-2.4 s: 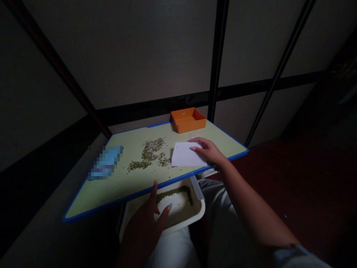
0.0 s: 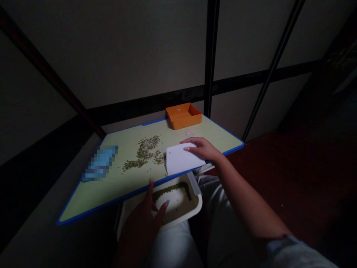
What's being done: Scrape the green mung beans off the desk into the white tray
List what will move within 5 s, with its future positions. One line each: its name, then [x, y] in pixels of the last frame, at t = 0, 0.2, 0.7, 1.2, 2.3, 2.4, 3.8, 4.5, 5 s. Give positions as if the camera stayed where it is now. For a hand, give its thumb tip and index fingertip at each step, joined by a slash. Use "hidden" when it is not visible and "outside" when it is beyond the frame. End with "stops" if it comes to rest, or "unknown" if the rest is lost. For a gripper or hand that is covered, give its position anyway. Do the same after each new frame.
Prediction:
white plastic scraper: [184, 159] [185, 149] [182, 154] [182, 157] [182, 160] [182, 160] [177, 162] [194, 142] [176, 172]
right hand: [185, 149]/[181, 145] [189, 142]/[185, 137] [184, 146]/[181, 142] [183, 149]/[179, 145] [183, 152]/[179, 148] [182, 152]/[179, 147] [178, 154]/[174, 150] [202, 140]/[205, 140] [189, 181]/[180, 178]

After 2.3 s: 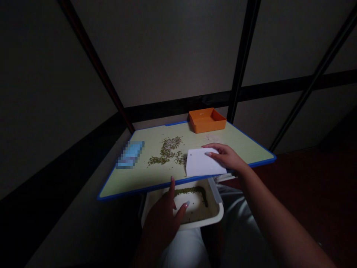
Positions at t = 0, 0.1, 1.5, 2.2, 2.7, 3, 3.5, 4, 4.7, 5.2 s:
white plastic scraper: [205, 162] [205, 162] [200, 163] [220, 146] [203, 172] [182, 182] [187, 179] [195, 176] [205, 167] [203, 171]
left hand: [183, 203]/[172, 181] [183, 203]/[172, 181] [182, 203]/[171, 179] [181, 200]/[169, 179] [182, 200]/[170, 180] [181, 202]/[177, 195] [182, 200]/[178, 191] [183, 198]/[172, 179] stops
right hand: [207, 154]/[202, 149] [206, 154]/[202, 149] [202, 156]/[198, 151] [229, 145]/[231, 145] [215, 183]/[206, 178] [186, 196]/[181, 190] [184, 192]/[181, 185] [195, 188]/[188, 180] [209, 177]/[199, 170] [209, 181]/[200, 176]

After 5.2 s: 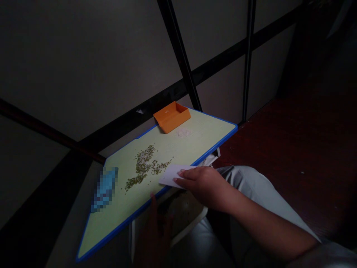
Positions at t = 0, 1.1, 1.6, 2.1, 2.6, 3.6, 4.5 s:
white plastic scraper: [176, 176] [177, 145] [175, 156] [171, 164] [173, 153] [185, 146] [180, 154]
right hand: [184, 184]/[175, 183] [187, 151]/[175, 148] [187, 159]/[175, 158] [179, 168]/[170, 168] [186, 160]/[175, 158] [193, 154]/[184, 149] [191, 152]/[185, 152]

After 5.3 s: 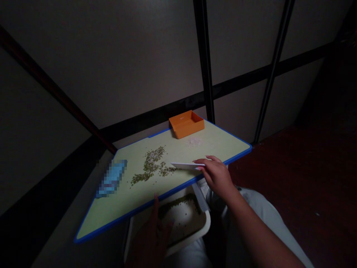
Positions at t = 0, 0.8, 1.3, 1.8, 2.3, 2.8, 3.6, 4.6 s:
white plastic scraper: [187, 166] [179, 181] [185, 175] [188, 173] [180, 171] [174, 182] [186, 170] [187, 172]
right hand: [199, 167]/[192, 165] [192, 176]/[186, 179] [197, 171]/[189, 171] [201, 172]/[192, 174] [192, 171]/[185, 172] [187, 180]/[179, 182] [198, 170]/[194, 174] [198, 171]/[198, 176]

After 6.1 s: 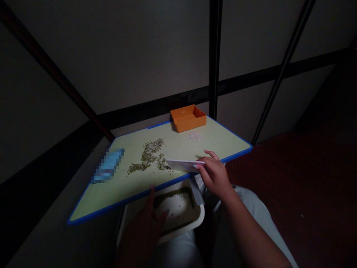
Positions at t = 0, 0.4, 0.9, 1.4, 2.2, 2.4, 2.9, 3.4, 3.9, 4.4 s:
white plastic scraper: [185, 166] [181, 167] [177, 171] [175, 175] [181, 172] [184, 169] [178, 181] [184, 172] [180, 169] [190, 155]
right hand: [197, 165]/[195, 171] [193, 166]/[191, 171] [188, 170]/[185, 174] [188, 173]/[185, 178] [193, 171]/[189, 176] [196, 167]/[193, 172] [193, 181]/[187, 184] [195, 175]/[187, 176] [193, 174]/[185, 171] [201, 162]/[193, 157]

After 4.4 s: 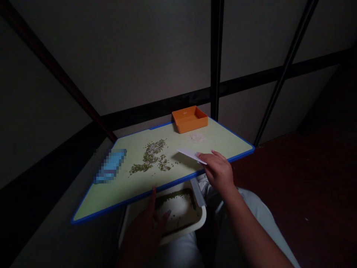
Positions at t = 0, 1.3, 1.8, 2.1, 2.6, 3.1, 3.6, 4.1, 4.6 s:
white plastic scraper: [191, 156] [198, 154] [195, 152] [190, 158] [192, 160] [200, 154] [225, 144] [210, 194] [204, 162]
right hand: [203, 163]/[195, 158] [209, 159]/[200, 156] [205, 157]/[197, 156] [200, 161]/[191, 161] [203, 160]/[197, 163] [212, 155]/[206, 155] [242, 141]/[239, 138] [217, 164]/[208, 180] [213, 153]/[209, 152]

